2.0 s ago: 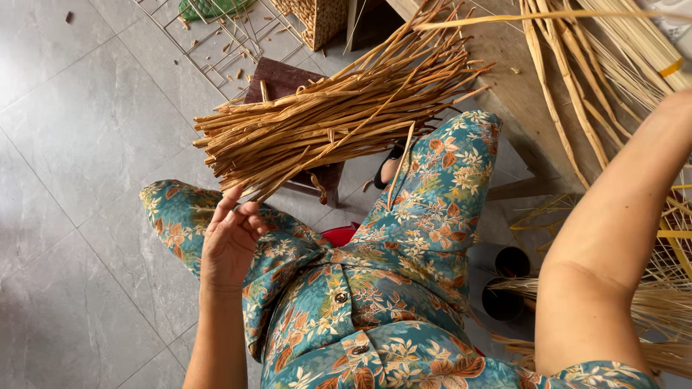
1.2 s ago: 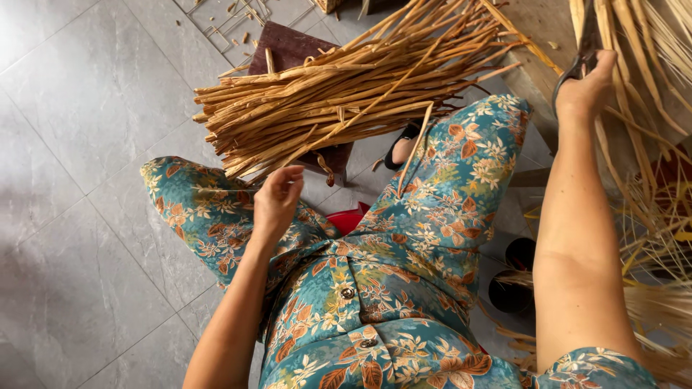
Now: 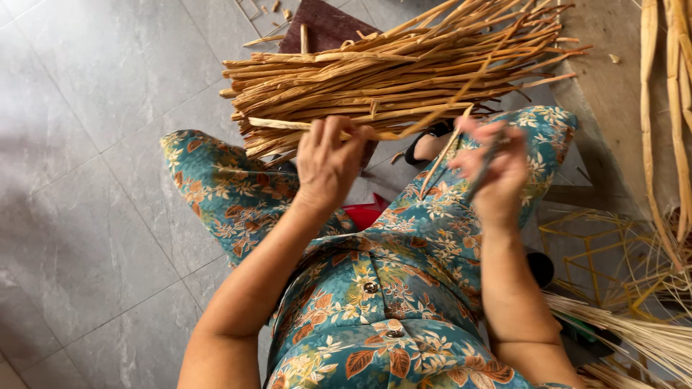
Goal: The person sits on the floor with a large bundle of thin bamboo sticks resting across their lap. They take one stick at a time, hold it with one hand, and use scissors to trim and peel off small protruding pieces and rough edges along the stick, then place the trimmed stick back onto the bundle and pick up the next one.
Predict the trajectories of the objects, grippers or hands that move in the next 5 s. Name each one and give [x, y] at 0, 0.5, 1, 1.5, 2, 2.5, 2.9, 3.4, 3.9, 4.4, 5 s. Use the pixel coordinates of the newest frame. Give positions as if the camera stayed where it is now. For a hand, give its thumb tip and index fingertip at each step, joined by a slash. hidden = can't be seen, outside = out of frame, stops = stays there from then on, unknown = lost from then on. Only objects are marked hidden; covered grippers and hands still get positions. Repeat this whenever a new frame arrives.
dark metal scissors: [490, 155] [406, 170] [362, 200] [419, 207] [435, 161] [364, 187] [416, 157] [430, 141] [439, 129] [446, 121] [438, 125]
dried tan stalk: [402, 134] [396, 172] [359, 200] [307, 215] [292, 239] [330, 214] [374, 201] hidden hidden hidden hidden
left hand: [354, 134]/[365, 128] [350, 165]/[353, 156] [313, 149]/[327, 144] [325, 164]/[342, 159] [324, 193]/[343, 192] [353, 185]/[361, 185] [364, 184]/[368, 178] [318, 156]/[320, 150] [330, 149]/[329, 140] [316, 101]/[317, 89] [308, 125]/[307, 118]
right hand: [464, 154]/[486, 133] [387, 179]/[394, 162] [358, 208]/[362, 191] [397, 205]/[398, 176] [424, 184]/[419, 169] [344, 233]/[346, 186] [392, 200]/[400, 150] unknown

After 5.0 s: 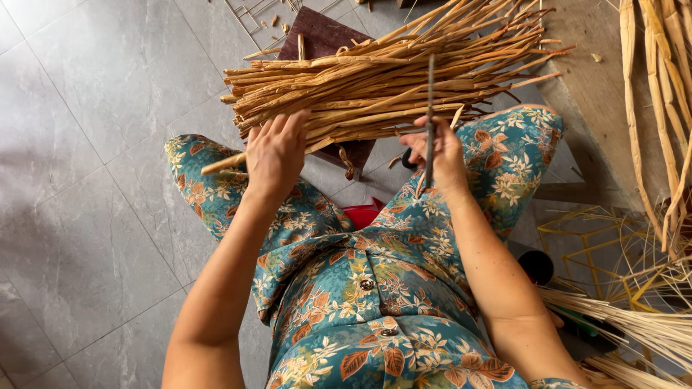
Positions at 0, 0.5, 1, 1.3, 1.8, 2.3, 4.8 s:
dark metal scissors: [430, 124] [430, 143] [437, 126] [414, 142] [361, 177] [376, 178] hidden
dried tan stalk: [351, 119] [313, 144] [283, 178] [281, 176] [333, 159] [328, 203] hidden
left hand: [305, 126]/[305, 119] [246, 197]/[247, 185] [220, 193]/[223, 190] [247, 172]/[257, 175] [270, 160]/[243, 125] [288, 170]/[294, 151] [284, 129]/[279, 120]
right hand: [412, 136]/[417, 127] [425, 144]/[414, 145] [428, 135]/[425, 138] [384, 171]/[392, 147] [350, 197]/[352, 178] [352, 211]/[363, 163] unknown

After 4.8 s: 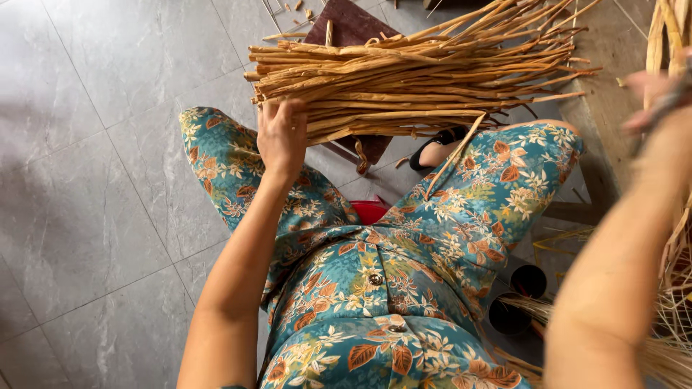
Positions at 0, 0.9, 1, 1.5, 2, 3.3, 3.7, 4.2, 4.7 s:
dark metal scissors: hidden [471, 137] [465, 136] [429, 172] [393, 190] [383, 197] [364, 191] [334, 227] [386, 201]
dried tan stalk: hidden [364, 116] [344, 140] [356, 209] [370, 178] [361, 222] [322, 197] [328, 243] [282, 237]
left hand: [303, 114]/[299, 105] [230, 172]/[227, 156] [194, 186]/[200, 161] [310, 174]/[316, 154] [351, 179]/[348, 155] [345, 183]/[337, 181] [229, 156]/[247, 151] [380, 166]/[387, 162] [331, 173]/[345, 162]

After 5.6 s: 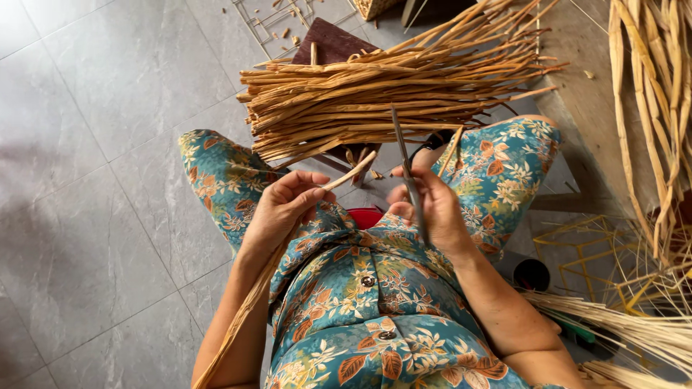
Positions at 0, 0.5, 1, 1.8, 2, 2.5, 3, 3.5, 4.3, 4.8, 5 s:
dark metal scissors: [409, 178] [538, 110] [501, 119] [460, 128] [446, 124] [443, 126] [457, 131] [405, 155] [437, 152] [385, 180] [392, 187]
dried tan stalk: [270, 265] [388, 179] hidden hidden hidden hidden hidden hidden hidden hidden hidden
dried tan stalk: hidden hidden hidden hidden [426, 73] [419, 74] [404, 99] [359, 176] [369, 160] [358, 176] [359, 175]
left hand: [321, 190]/[327, 183] [332, 197]/[349, 180] [277, 157]/[292, 146] [339, 74]/[346, 63] [346, 76]/[343, 71] [343, 76]/[351, 65] [336, 85]/[334, 77] [348, 159]/[329, 138] [361, 156]/[363, 147] [342, 147]/[346, 123] [324, 154]/[334, 126]
right hand: [398, 205]/[399, 173] [499, 124]/[511, 105] unknown

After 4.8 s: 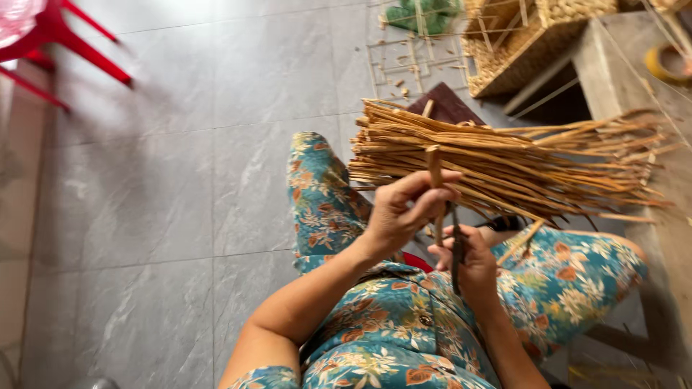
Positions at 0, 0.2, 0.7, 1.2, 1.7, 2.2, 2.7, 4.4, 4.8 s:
dark metal scissors: [456, 240] [462, 248] [475, 227] [467, 227] [467, 242] [422, 248] [475, 258] outside [668, 268]
dried tan stalk: [438, 225] [443, 224] [451, 218] [459, 220] [440, 227] [356, 236] [342, 261] outside hidden
left hand: [442, 194]/[454, 176] [431, 193]/[447, 174] [448, 218]/[449, 219] [451, 227]/[454, 227] [436, 220]/[444, 222] [361, 154]/[382, 159] [429, 201]/[442, 203] [417, 227]/[417, 225] [409, 197]/[410, 191]
right hand: [440, 250]/[449, 232] [444, 250]/[457, 226] [440, 256]/[486, 211] [435, 257]/[470, 216] [436, 250]/[456, 227] [421, 249]/[434, 232] [443, 268]/[460, 241] outside unknown

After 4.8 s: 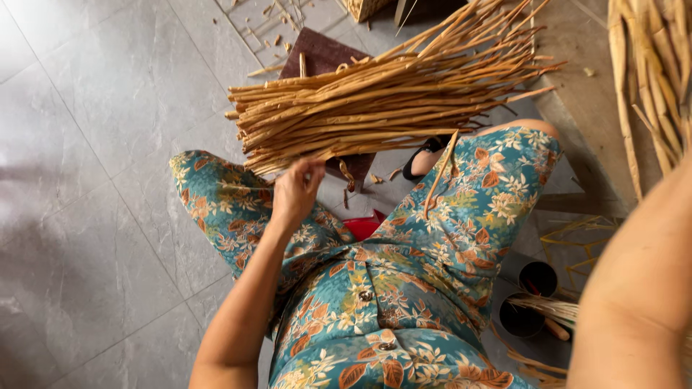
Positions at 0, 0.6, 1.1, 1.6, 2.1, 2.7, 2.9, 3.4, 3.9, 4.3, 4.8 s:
dark metal scissors: [563, 141] [444, 146] [430, 170] [352, 206] [371, 201] [352, 209] [356, 208] [381, 209] [372, 190] [348, 231] [323, 281]
dried tan stalk: hidden hidden [369, 140] [310, 212] [324, 237] [345, 232] [350, 227] [353, 221] [285, 227] [339, 223] [311, 247]
left hand: [323, 168]/[322, 161] [320, 104]/[317, 102] [344, 172]/[348, 161] [290, 224]/[300, 205] [275, 199]/[277, 185] [330, 215]/[323, 202] [336, 216]/[331, 206] [340, 216]/[335, 207] [114, 221]/[132, 209] [182, 181]/[109, 169] [331, 195]/[343, 178]

